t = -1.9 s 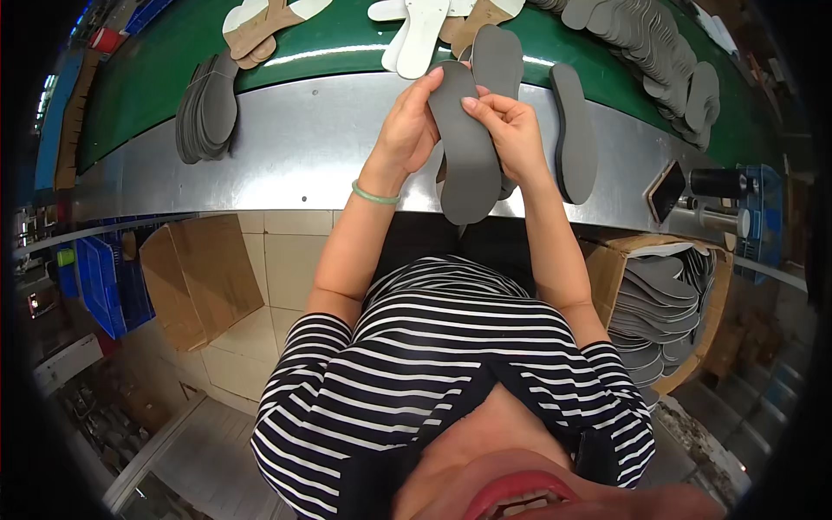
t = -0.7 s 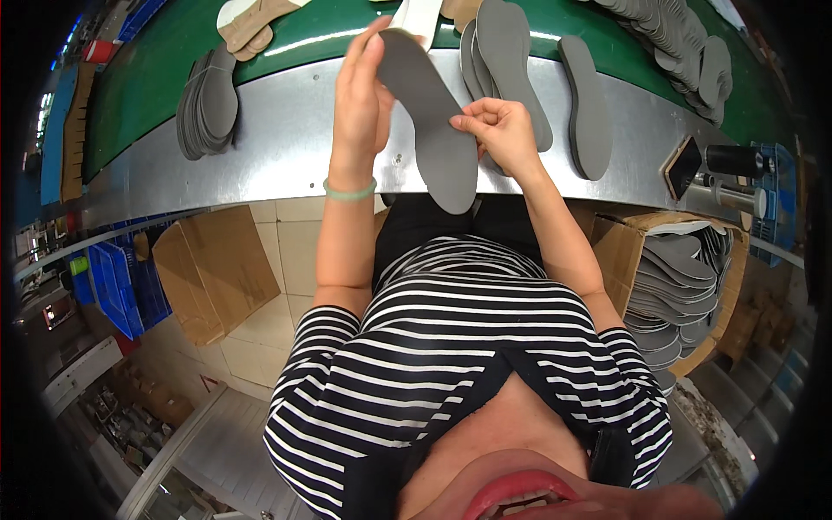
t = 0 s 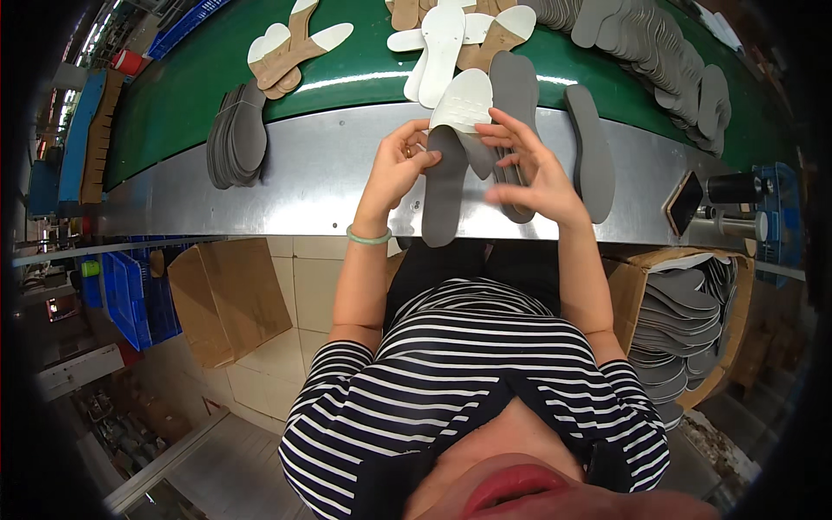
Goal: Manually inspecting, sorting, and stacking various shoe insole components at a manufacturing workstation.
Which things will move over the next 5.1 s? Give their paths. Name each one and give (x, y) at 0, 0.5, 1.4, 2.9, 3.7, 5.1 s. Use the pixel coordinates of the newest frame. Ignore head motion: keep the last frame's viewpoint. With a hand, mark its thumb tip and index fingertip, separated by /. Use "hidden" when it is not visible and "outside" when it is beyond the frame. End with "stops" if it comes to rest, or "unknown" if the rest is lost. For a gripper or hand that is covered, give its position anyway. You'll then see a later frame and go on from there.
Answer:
grey insole: (446, 175) (471, 156) hidden hidden hidden hidden
stack of grey insoles: (515, 104) (515, 104) (517, 131) (458, 136) (448, 124) (536, 112)
left hand: (441, 156)/(442, 126) (454, 156)/(454, 125) (483, 118)/(462, 119) (439, 105)/(428, 87) (380, 60)/(405, 78) (471, 122)/(500, 128)
right hand: (488, 212)/(487, 118) (490, 134)/(507, 115) (521, 132)/(535, 116) (460, 170)/(472, 138) (459, 163)/(478, 127) (492, 149)/(532, 127)

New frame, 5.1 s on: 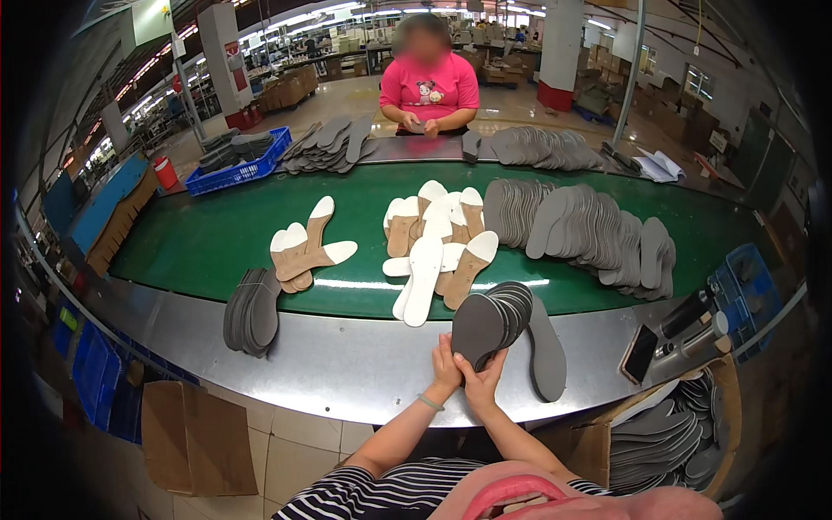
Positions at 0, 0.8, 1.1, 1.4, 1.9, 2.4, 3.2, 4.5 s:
stack of grey insoles: (489, 325) (454, 327) (448, 327) (457, 338) (469, 330) (561, 286) (641, 244) (641, 244)
left hand: (442, 337)/(466, 340) (425, 335)/(453, 326) (416, 330)/(440, 318) (422, 342)/(448, 327) (437, 346)/(455, 332) (398, 381)/(389, 359) (380, 392)/(371, 377) (414, 346)/(400, 324)
right hand: (458, 357)/(490, 336) (454, 382)/(476, 348) (459, 390)/(481, 351) (458, 382)/(480, 342) (449, 377)/(473, 345) (536, 354)/(550, 326) (594, 274)/(616, 254) (464, 297)/(476, 279)

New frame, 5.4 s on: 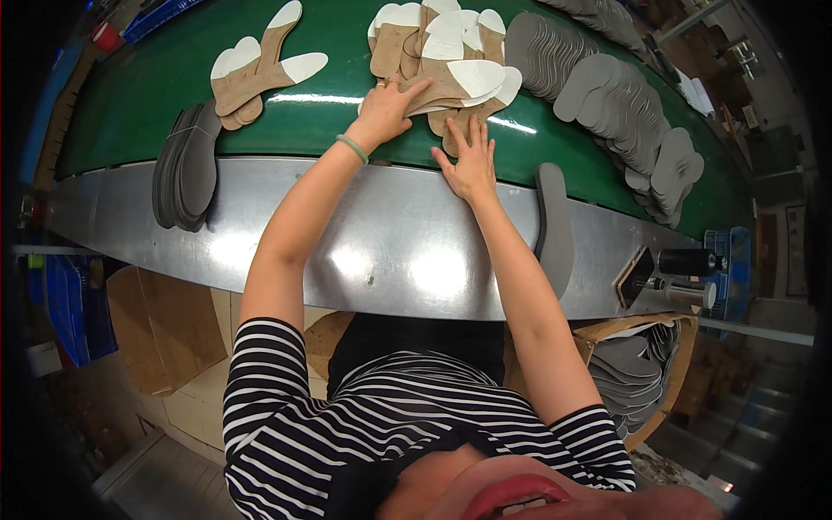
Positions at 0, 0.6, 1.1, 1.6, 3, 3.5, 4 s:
bunch of white and tan insole boards: (439, 86) (407, 104) (396, 114) (452, 137) (424, 159) (418, 154) (446, 153)
tan insole board with white toe: (489, 104) (480, 109) (437, 121) hidden hidden hidden hidden
bunch of tan white-toed insole boards: (256, 78) (256, 78) (256, 78) (256, 78) (248, 61) (273, 39) (331, 99)
left hand: (400, 113)/(433, 77) (407, 123)/(419, 120) (418, 147)/(420, 134) (424, 139)/(438, 135) (243, 88)/(217, 62) (287, 63)/(258, 51) (338, 132)/(311, 106)
right hand: (433, 151)/(450, 120) (441, 146)/(451, 127) (410, 173)/(437, 132) (443, 172)/(469, 145) (450, 211)/(463, 184) (439, 214)/(460, 186) (455, 208)/(478, 184)

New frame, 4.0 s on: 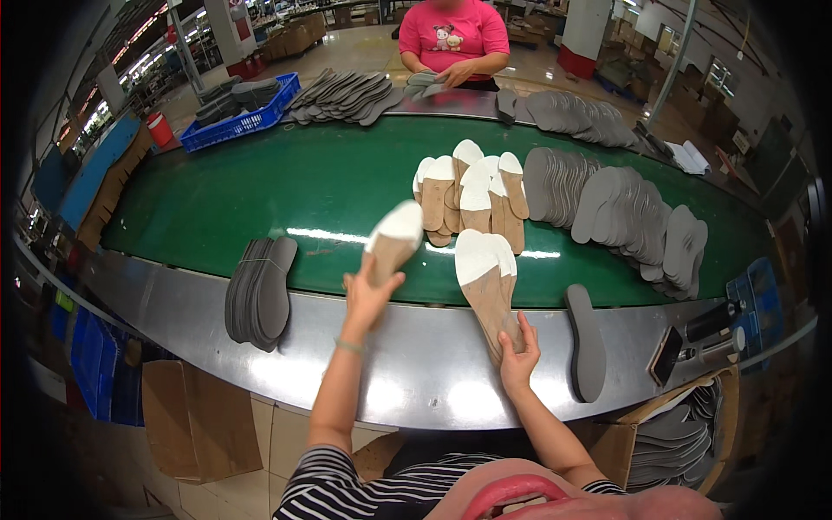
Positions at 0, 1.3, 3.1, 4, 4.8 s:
bunch of white and tan insole boards: (490, 292) (413, 364) (422, 350) stops
tan insole board with white toe: hidden hidden (493, 351) (496, 371) (503, 392)
grey insole: (586, 343) (586, 343) (591, 334) (618, 387) (533, 385)
left hand: (397, 279)/(371, 255) (283, 359)/(269, 338) (502, 326)/(466, 287) (484, 335)/(472, 317) (489, 301)/(534, 313)
right hand: (501, 336)/(518, 314) (439, 331)/(402, 323) (567, 325)/(579, 311) (622, 353)/(622, 352) (530, 344)/(521, 351)

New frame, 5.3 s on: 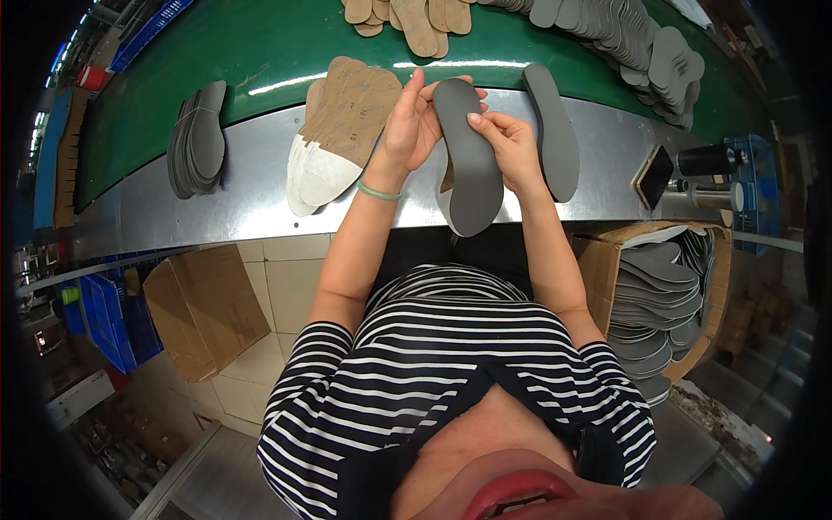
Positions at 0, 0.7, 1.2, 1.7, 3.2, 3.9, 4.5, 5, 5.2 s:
grey insole: (469, 156) (446, 155) (440, 153) (441, 152) (474, 165) (463, 116) stops
tan insole board with white toe: hidden hidden hidden hidden hidden (358, 127) (382, 102) (446, 162) (445, 158)
grey insole: (554, 133) (554, 133) (554, 133) (554, 133) (554, 133) (554, 133) (555, 121) (562, 132) (636, 144)
left hand: (413, 69)/(472, 80) (407, 69)/(430, 70) (399, 71)/(420, 70) (403, 74)/(417, 68) (454, 133)/(449, 98) (389, 119)/(368, 82) (414, 96)/(368, 54) (437, 117)/(437, 102) (426, 98)/(437, 90)
right hand: (473, 116)/(465, 126) (462, 153)/(468, 139) (457, 155)/(460, 149) (459, 154)/(460, 155) (484, 121)/(487, 99) (544, 113)/(559, 102) (544, 115)/(556, 100) (564, 118)/(570, 118) (641, 135)/(646, 127)

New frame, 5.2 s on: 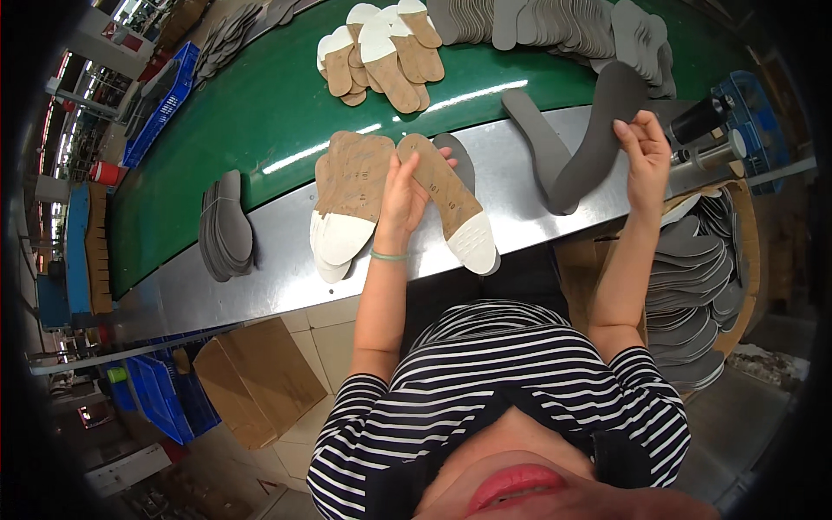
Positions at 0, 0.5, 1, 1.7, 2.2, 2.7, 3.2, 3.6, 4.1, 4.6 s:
tan insole board with white toe: (449, 203) (434, 185) (445, 210) (446, 212) hidden hidden hidden hidden (454, 136) hidden
grey insole: (601, 140) (461, 205) (462, 205) (461, 204) (430, 200) (438, 201) (433, 199) (458, 208) (452, 210) (469, 210)
left hand: (417, 153)/(426, 142) (388, 132)/(442, 127) (392, 133)/(454, 129) (422, 138)/(449, 132) (379, 134)/(402, 126) (378, 138)/(403, 127) (364, 141)/(377, 123) (445, 190)/(446, 150) (440, 177)/(433, 157) (449, 180)/(428, 141)
right hand: (617, 124)/(619, 114) (461, 171)/(456, 179) (461, 168)/(457, 175) (458, 167)/(454, 174) (456, 198)/(460, 189) (454, 200)/(456, 197) (454, 197)/(455, 194) (451, 198)/(455, 174) (463, 163)/(477, 160) (465, 169)/(464, 150)

